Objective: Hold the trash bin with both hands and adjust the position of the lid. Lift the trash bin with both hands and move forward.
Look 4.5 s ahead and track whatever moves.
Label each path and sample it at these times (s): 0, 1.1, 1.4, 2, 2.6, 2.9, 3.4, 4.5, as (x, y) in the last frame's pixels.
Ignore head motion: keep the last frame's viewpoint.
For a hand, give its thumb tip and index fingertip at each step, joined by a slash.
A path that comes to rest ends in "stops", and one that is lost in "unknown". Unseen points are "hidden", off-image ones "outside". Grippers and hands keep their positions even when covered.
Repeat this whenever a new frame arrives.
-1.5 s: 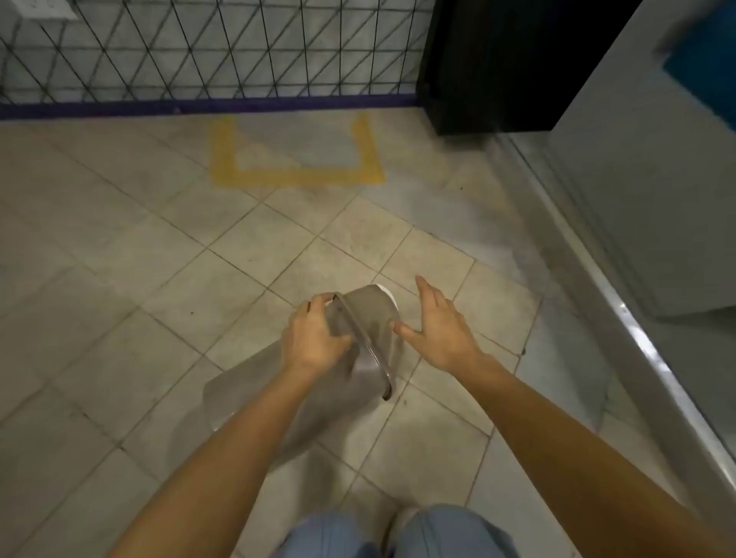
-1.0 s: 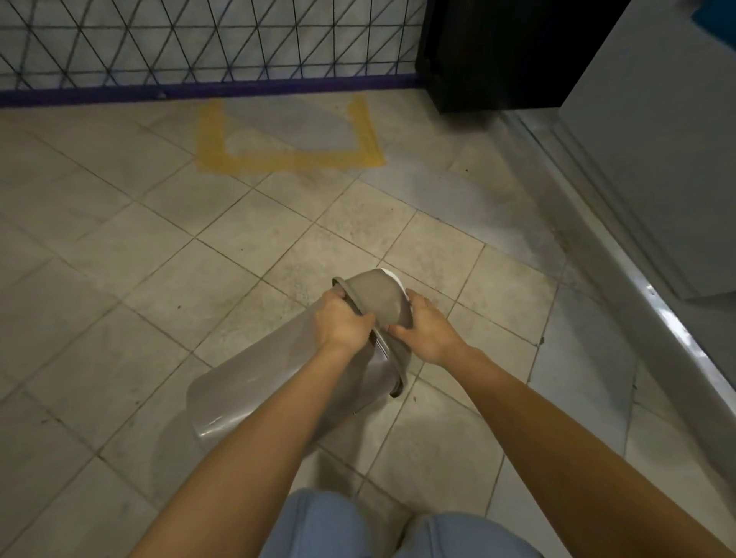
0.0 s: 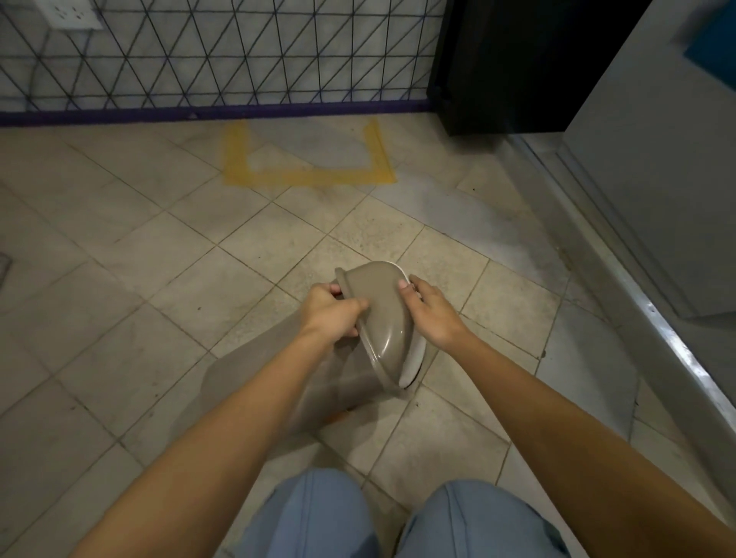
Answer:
beige trash bin with white swing lid: (322, 351) (345, 303) (358, 302) (349, 310) (346, 313) (347, 309) (342, 276) (341, 208)
left hand: (365, 301)/(349, 293) (280, 280)/(285, 270) (286, 282)/(297, 271) (273, 294)/(284, 275) (325, 327)/(276, 264) (333, 370)/(275, 271) (328, 335)/(270, 242) (331, 251)/(278, 217)
right hand: (401, 280)/(409, 274) (413, 266)/(409, 282) (425, 255)/(421, 268) (409, 274)/(410, 277) (369, 375)/(420, 268) (368, 371)/(419, 261) (358, 331)/(409, 238) (371, 243)/(397, 205)

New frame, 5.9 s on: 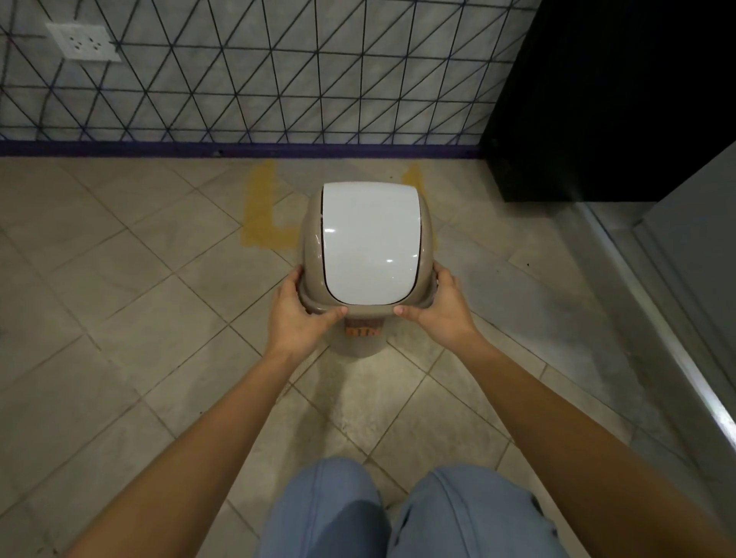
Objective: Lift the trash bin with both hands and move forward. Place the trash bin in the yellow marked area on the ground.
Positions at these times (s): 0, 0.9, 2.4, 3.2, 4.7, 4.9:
beige trash bin with white swing lid: (368, 262) (367, 209) (350, 170) (337, 146) (345, 89) (345, 86)
left hand: (349, 310)/(303, 262) (356, 251)/(317, 217) (332, 207)/(298, 165) (319, 180)/(291, 142) (323, 115)/(302, 77) (322, 111)/(302, 73)
right hand: (391, 310)/(428, 259) (391, 251)/(421, 217) (373, 207)/(400, 162) (359, 183)/(385, 138) (366, 118)/(384, 76) (365, 115)/(383, 73)

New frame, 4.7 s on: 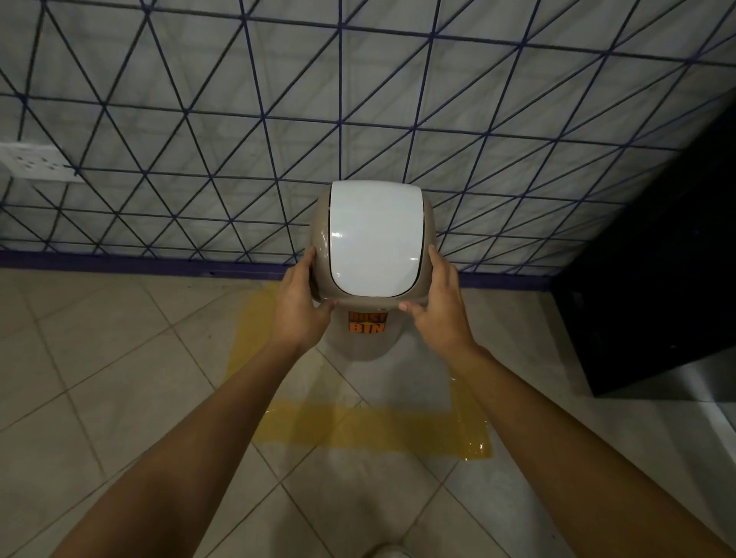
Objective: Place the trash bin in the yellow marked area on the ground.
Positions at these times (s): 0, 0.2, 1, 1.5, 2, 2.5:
right hand: (401, 304)/(433, 244) (400, 297)/(431, 238) (397, 294)/(435, 247) (397, 295)/(434, 247) (393, 291)/(432, 235) (397, 285)/(434, 232)

